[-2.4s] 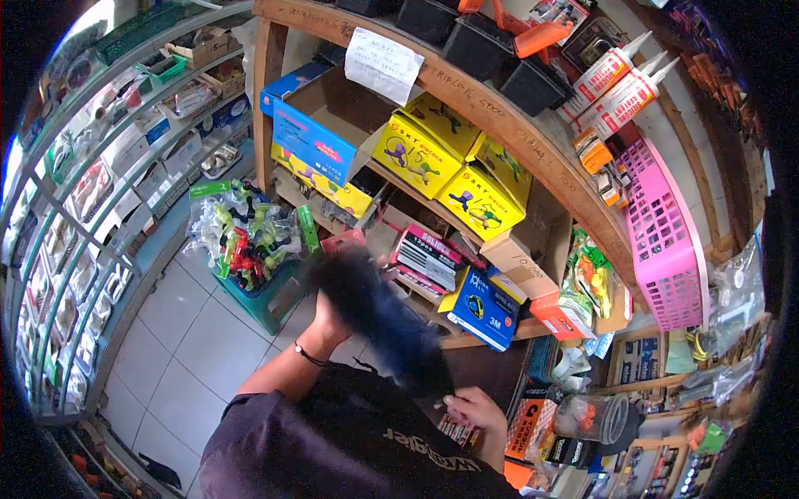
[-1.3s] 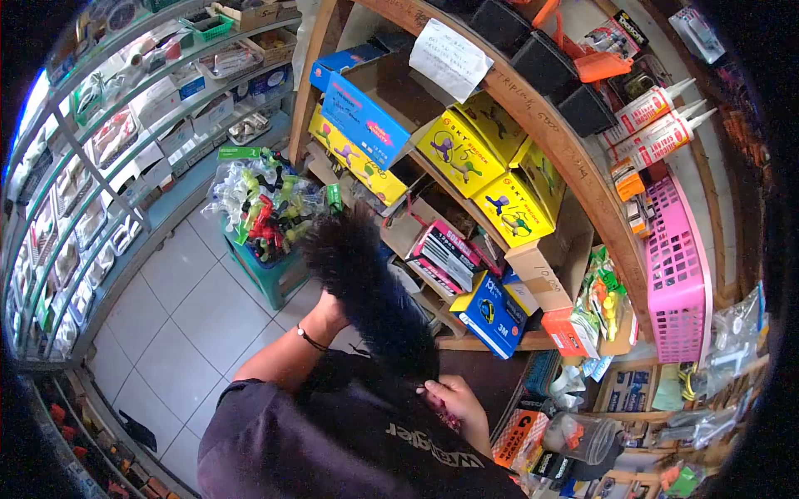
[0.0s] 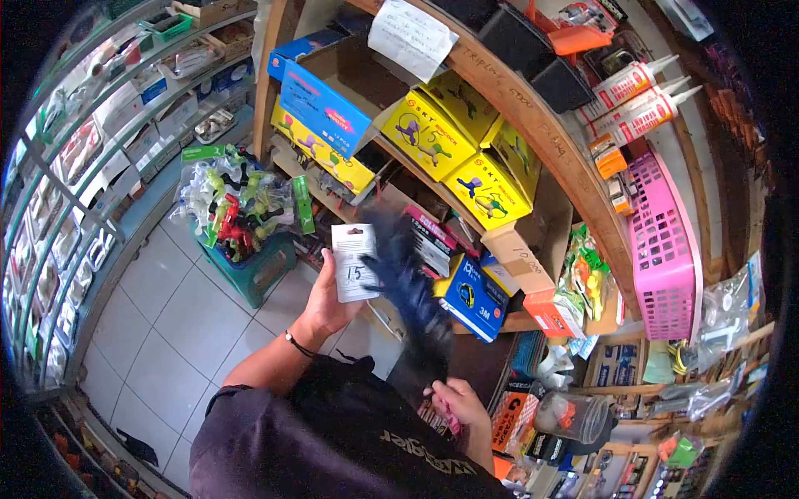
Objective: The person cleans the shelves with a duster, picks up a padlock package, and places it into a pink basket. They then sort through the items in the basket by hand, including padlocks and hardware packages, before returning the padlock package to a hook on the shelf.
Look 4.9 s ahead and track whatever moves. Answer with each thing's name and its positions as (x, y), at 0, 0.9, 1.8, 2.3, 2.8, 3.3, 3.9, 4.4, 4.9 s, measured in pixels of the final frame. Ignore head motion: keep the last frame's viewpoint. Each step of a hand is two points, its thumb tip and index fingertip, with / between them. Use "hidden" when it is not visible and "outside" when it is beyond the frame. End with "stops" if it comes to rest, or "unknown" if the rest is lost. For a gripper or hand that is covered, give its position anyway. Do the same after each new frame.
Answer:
black feather duster with pink handle: (412, 299) (314, 303) (394, 318) (458, 323) (496, 305) (507, 320) (491, 332) (494, 335) (705, 372)
HONA padlock package: (356, 262) (295, 249) (415, 260) (501, 276) (546, 303) (545, 305) (577, 293) (573, 289) (535, 313)
left hand: (316, 248)/(362, 239) (276, 255)/(312, 239) (408, 264)/(425, 247) (484, 296)/(505, 278) (546, 287)/(561, 272) (549, 287)/(565, 280) (566, 296)/(582, 287) (564, 313)/(570, 298) (530, 293)/(549, 291)
right hand: (439, 380)/(432, 392) (399, 370)/(400, 382) (471, 379)/(471, 392) (502, 396)/(496, 406) (502, 397)/(496, 406) (507, 408)/(501, 414) (510, 414)/(507, 425) (514, 415)/(509, 428) (646, 444)/(640, 446)

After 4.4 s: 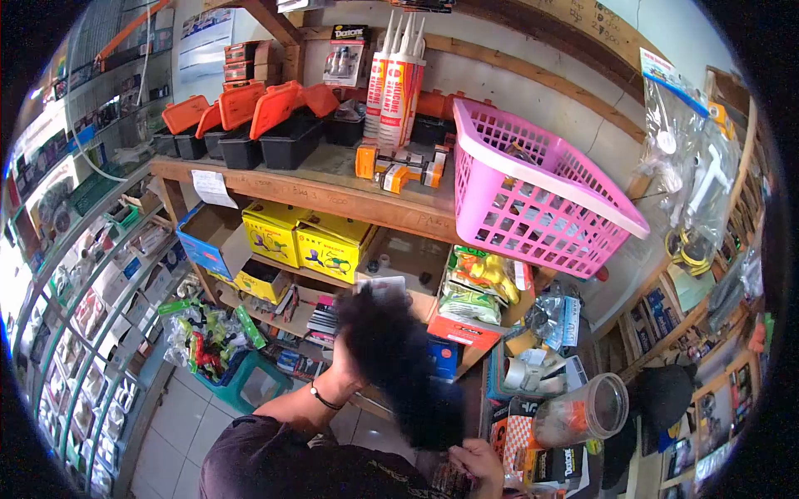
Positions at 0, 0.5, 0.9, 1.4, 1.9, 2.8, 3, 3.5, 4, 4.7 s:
black feather duster with pink handle: (399, 372) (701, 239) (618, 183) (586, 185) stops
HONA padlock package: (381, 289) (349, 329) (334, 369) (346, 355) (343, 323) outside outside outside outside outside
left hand: (376, 315)/(396, 300) (320, 312)/(358, 304) (321, 360)/(344, 352) (334, 339)/(348, 328) (353, 300)/(367, 277) (140, 97)/(147, 56) (132, 145)/(128, 119) (172, 176)/(177, 162) (170, 195)/(178, 184) (169, 198)/(178, 187)
right hand: (452, 445)/(457, 460) (665, 402)/(659, 409) (658, 207)/(660, 209) (407, 399)/(380, 369) (374, 362)/(338, 292) (214, 6)/outside outside outside outside outside

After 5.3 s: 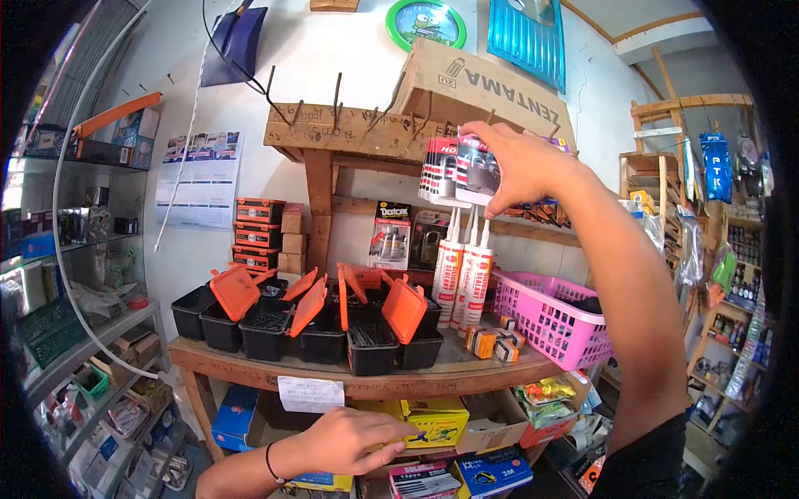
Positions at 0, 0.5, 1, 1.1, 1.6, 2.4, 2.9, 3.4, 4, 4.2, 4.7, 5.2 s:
HONA padlock package: (478, 170) (460, 173) (447, 171) stops
HONA padlock package: hidden hidden hidden hidden hidden hidden (564, 342) (564, 342) (564, 342) (564, 342) (561, 346) (566, 302)
pink plastic basket: (556, 318) (556, 318) (556, 318) (556, 318) (556, 318) (556, 318) (561, 339) (555, 344) (562, 340) stops
left hand: (400, 447)/(411, 430) (396, 468)/(405, 453) (374, 484)/(380, 469) (362, 485)/(369, 470) (391, 462)/(403, 446) (584, 354)/(582, 344) (604, 320)/(595, 312) (606, 310)/(590, 315) (600, 316)/(590, 316) (593, 317)/(586, 321) stops
right hand: (498, 211)/(470, 130) (476, 215)/(450, 137) (462, 203)/(436, 143) (465, 200)/(436, 146) (458, 268)/(444, 234) (641, 314)/(637, 300) (639, 303)/(632, 296) (586, 295)/(579, 292) (590, 295)/(585, 294) (571, 328)/(564, 325) (565, 341)/(559, 338) (563, 298)/(567, 296)

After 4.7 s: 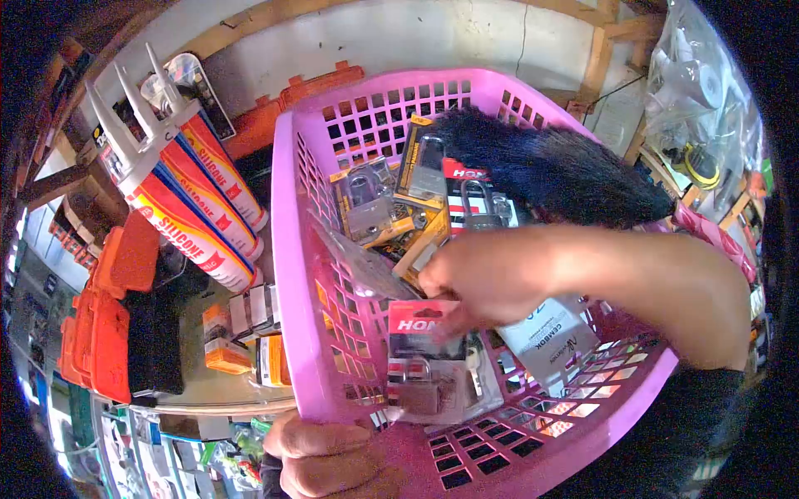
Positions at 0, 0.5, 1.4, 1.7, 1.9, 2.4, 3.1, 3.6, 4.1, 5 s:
black feather duster with pink handle: (562, 175) (562, 175) (562, 175) (562, 175) (562, 175) (572, 223) (562, 175) (343, 450) (317, 480) outside
HONA padlock package: (427, 362) (458, 234) (532, 205) outside outside hidden outside (233, 494) (246, 497) outside
pink plastic basket: (464, 281) (469, 279) (492, 275) (502, 268) (484, 249) stops
left hand: outside outside outside/(388, 498) outside outside/(343, 493) outside outside (216, 492)/(230, 480) outside/(239, 484) outside
right hand: (450, 342)/(448, 310) (463, 198)/(479, 191) (519, 55)/(502, 57) (746, 243)/(678, 161) unknown

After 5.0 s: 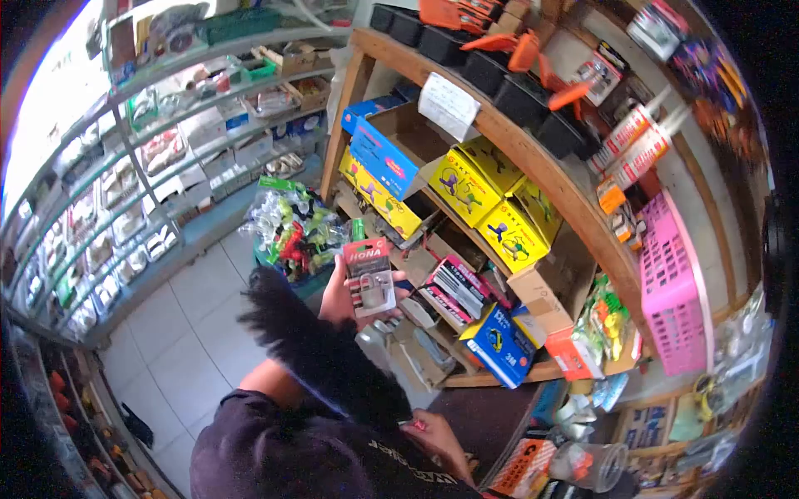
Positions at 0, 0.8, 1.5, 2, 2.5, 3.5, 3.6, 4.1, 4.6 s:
black feather duster with pink handle: (327, 356) (447, 329) (454, 353) (450, 336) (382, 364) (417, 350) (466, 345) (415, 352) (417, 356)
HONA padlock package: (371, 277) (414, 304) (449, 325) (440, 314) (448, 316) (465, 316) (447, 318) (464, 312) (453, 299)
left hand: (337, 253)/(389, 257) (386, 279)/(433, 287) (443, 286)/(486, 303) (437, 277)/(478, 295) (437, 296)/(473, 301) (434, 289)/(477, 299) (438, 291)/(475, 298) (445, 298)/(473, 300) (428, 285)/(465, 293)
right hand: (402, 423)/(412, 425) (425, 436)/(425, 441) (440, 450)/(444, 456) (442, 440)/(442, 444) (434, 452)/(438, 453) (439, 451)/(442, 452) (441, 448)/(444, 451) (441, 451)/(444, 452) (446, 447)/(451, 453)

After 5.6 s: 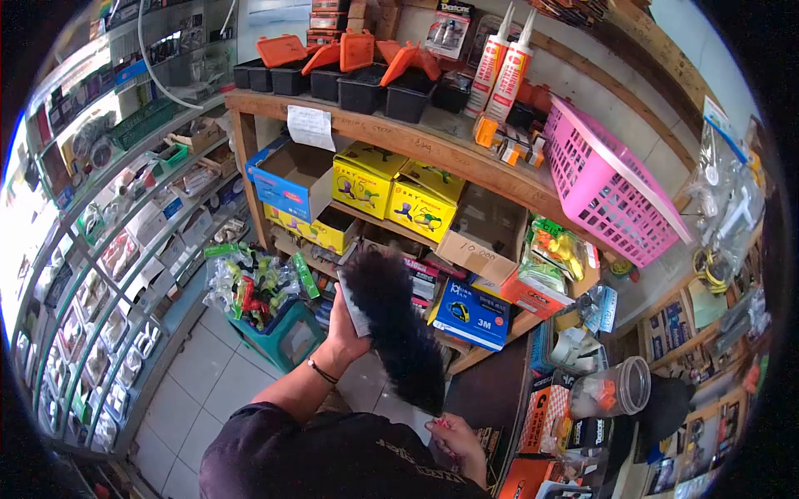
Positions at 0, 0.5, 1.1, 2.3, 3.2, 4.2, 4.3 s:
black feather duster with pink handle: (395, 334) (361, 358) (354, 367) (276, 392) (289, 375) (406, 324) (360, 363)
HONA padlock package: (353, 303) (364, 303) (342, 306) (231, 328) (217, 307) (333, 297) (348, 291)
left hand: (349, 280)/(384, 273) (343, 286)/(377, 278) (324, 290)/(357, 282) (225, 308)/(244, 311) (207, 293)/(225, 288) (322, 275)/(351, 264) (339, 276)/(369, 266)
right hand: (427, 428)/(431, 432) (425, 433)/(433, 439) (405, 452)/(414, 459) (292, 484)/(300, 494) (312, 466)/(320, 473) (436, 425)/(445, 432) (440, 428)/(450, 434)

